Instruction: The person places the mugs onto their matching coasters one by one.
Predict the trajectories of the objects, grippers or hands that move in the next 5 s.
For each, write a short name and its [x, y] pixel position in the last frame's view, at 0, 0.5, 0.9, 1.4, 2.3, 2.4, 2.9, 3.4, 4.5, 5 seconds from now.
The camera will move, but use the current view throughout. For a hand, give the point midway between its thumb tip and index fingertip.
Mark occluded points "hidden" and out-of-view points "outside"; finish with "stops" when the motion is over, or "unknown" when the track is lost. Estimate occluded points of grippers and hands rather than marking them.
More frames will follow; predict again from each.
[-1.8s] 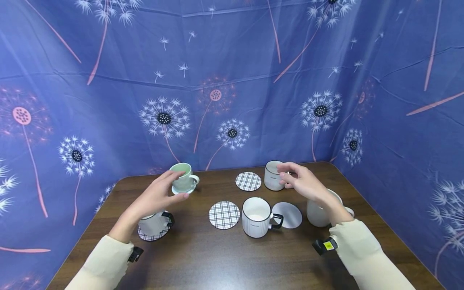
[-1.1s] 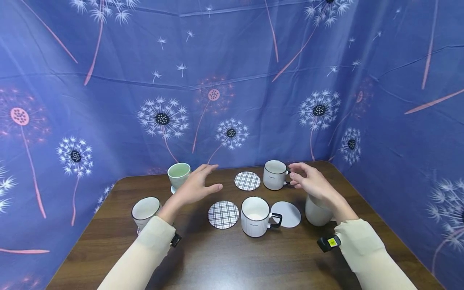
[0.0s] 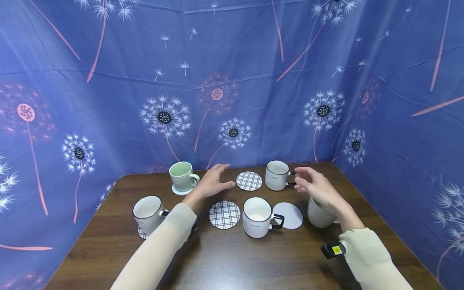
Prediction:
left hand: [236, 174] [240, 176] [243, 178] [243, 182] stops
right hand: [301, 174] [298, 175] [299, 175] [299, 174] [297, 170] [298, 169] [299, 171] [298, 175] [292, 182] [289, 182]

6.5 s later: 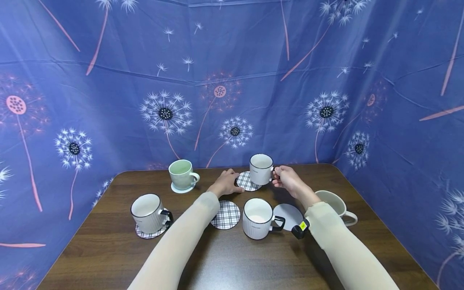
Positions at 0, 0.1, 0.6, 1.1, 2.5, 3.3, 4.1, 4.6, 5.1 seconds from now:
white ribbed mug with black handle: [261, 169] [259, 169] [256, 170] [253, 171] stops
left hand: [246, 183] [246, 183] [246, 182] [246, 182] [246, 182] [246, 182] [241, 178] [238, 179] [235, 183]
right hand: [279, 172] [278, 172] [274, 172] [272, 173] [269, 174] [276, 169] [283, 167] [285, 173] [287, 181]

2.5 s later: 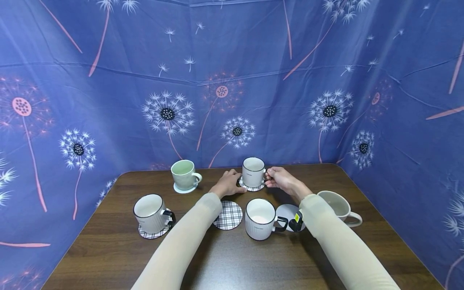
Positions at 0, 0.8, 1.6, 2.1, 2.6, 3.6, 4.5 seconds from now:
left hand: [248, 182] [248, 182] [243, 178] [240, 179] [237, 184] [225, 198] [224, 210]
right hand: [272, 174] [278, 169] [286, 168] [288, 173] [289, 181] [294, 200] [294, 206]

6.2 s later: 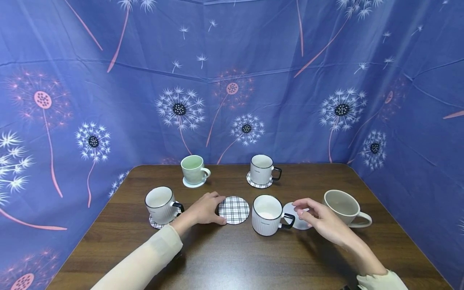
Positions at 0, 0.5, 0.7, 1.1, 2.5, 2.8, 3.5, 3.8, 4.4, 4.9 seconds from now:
white ribbed mug with black handle: [267, 215] [267, 215] [267, 215] [267, 215] [267, 215] [267, 215] [267, 214] [267, 214] [266, 209] [261, 203]
right hand: [301, 210] [301, 209] [301, 210] [300, 211] [294, 219] [294, 221] [295, 222] [294, 223] [293, 217] [288, 212]

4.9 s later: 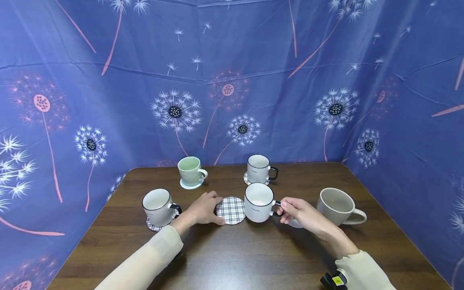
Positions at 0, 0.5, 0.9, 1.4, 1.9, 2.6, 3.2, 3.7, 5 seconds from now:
white ribbed mug with black handle: [259, 203] [250, 198] [241, 196] [234, 198] stops
left hand: [227, 213] [227, 213] [227, 213] [227, 213] [227, 214] [226, 215] [227, 215] [229, 202] [284, 190]
right hand: [285, 211] [275, 205] [266, 203] [259, 202] [256, 204] [256, 205] [257, 202] [281, 193] [347, 186]

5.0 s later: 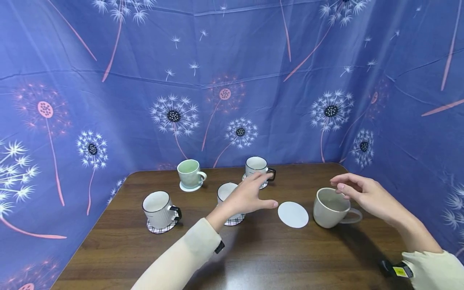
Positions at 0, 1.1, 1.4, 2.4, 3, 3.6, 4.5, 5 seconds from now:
left hand: [280, 189] [297, 207] [296, 211] [292, 218] stops
right hand: [341, 185] [369, 197] [369, 197] [366, 202] [368, 205] [368, 205] [365, 212] [363, 216]

